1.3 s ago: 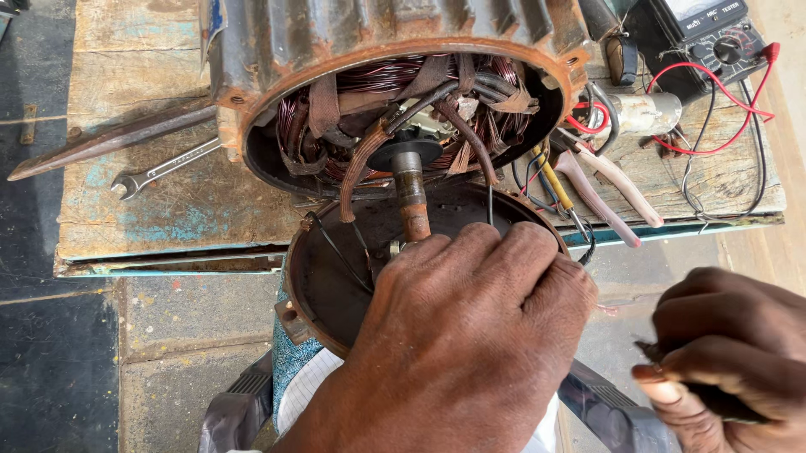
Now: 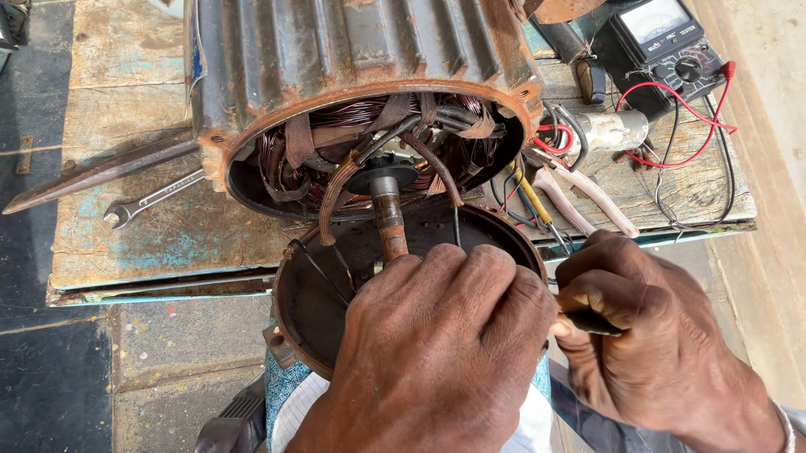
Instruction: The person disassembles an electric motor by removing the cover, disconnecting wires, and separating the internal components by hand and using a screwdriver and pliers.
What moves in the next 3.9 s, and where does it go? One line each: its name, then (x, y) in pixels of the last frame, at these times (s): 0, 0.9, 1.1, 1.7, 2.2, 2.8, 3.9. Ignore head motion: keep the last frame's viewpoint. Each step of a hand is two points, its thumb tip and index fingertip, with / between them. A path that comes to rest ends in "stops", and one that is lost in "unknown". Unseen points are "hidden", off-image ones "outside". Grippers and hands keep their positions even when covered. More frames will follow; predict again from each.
thin flat metal blade: (592, 322) (596, 260) (601, 262) (621, 269) (631, 283) (735, 361) (579, 321)
black lead wire with copper end: (457, 232) (466, 217) (470, 222) (466, 216) (462, 223) (467, 219) (461, 217)
left hand: (530, 341)/(528, 298) (558, 351)/(547, 313) (568, 362)/(554, 318) (561, 376)/(543, 321) (544, 347)/(546, 283) (542, 328)/(550, 295) (534, 319)/(529, 271)
right hand: (542, 325)/(567, 307) (585, 307)/(573, 282) (682, 299)/(626, 278) (618, 322)/(607, 298) (563, 312)/(606, 268) (636, 376)/(664, 359) (538, 295)/(566, 284)

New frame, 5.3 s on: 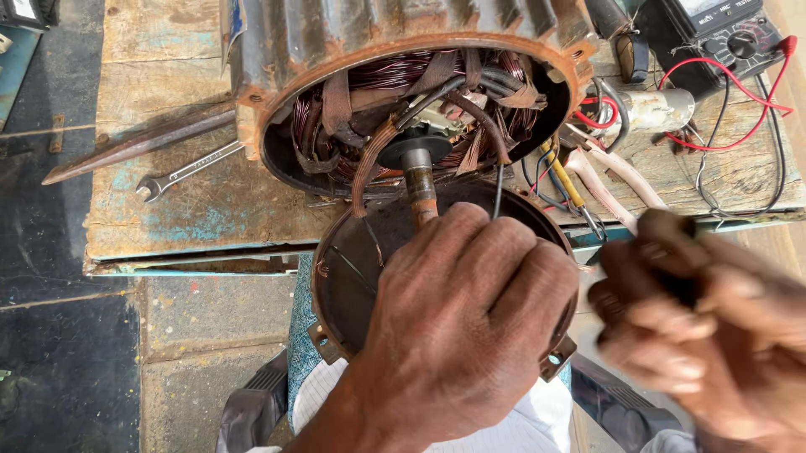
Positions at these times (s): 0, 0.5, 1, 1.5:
thin flat metal blade: (680, 271) (624, 246) (693, 251) (615, 268)
black lead wire with copper end: (497, 204) (505, 200) (516, 181) (503, 178)
left hand: (579, 305)/(557, 285) (590, 300)/(571, 278) (541, 289)/(578, 227) (534, 282)/(563, 238)
right hand: (705, 280)/(671, 290) (584, 278)/(577, 257) (608, 299)/(678, 251) (558, 268)/(608, 242)

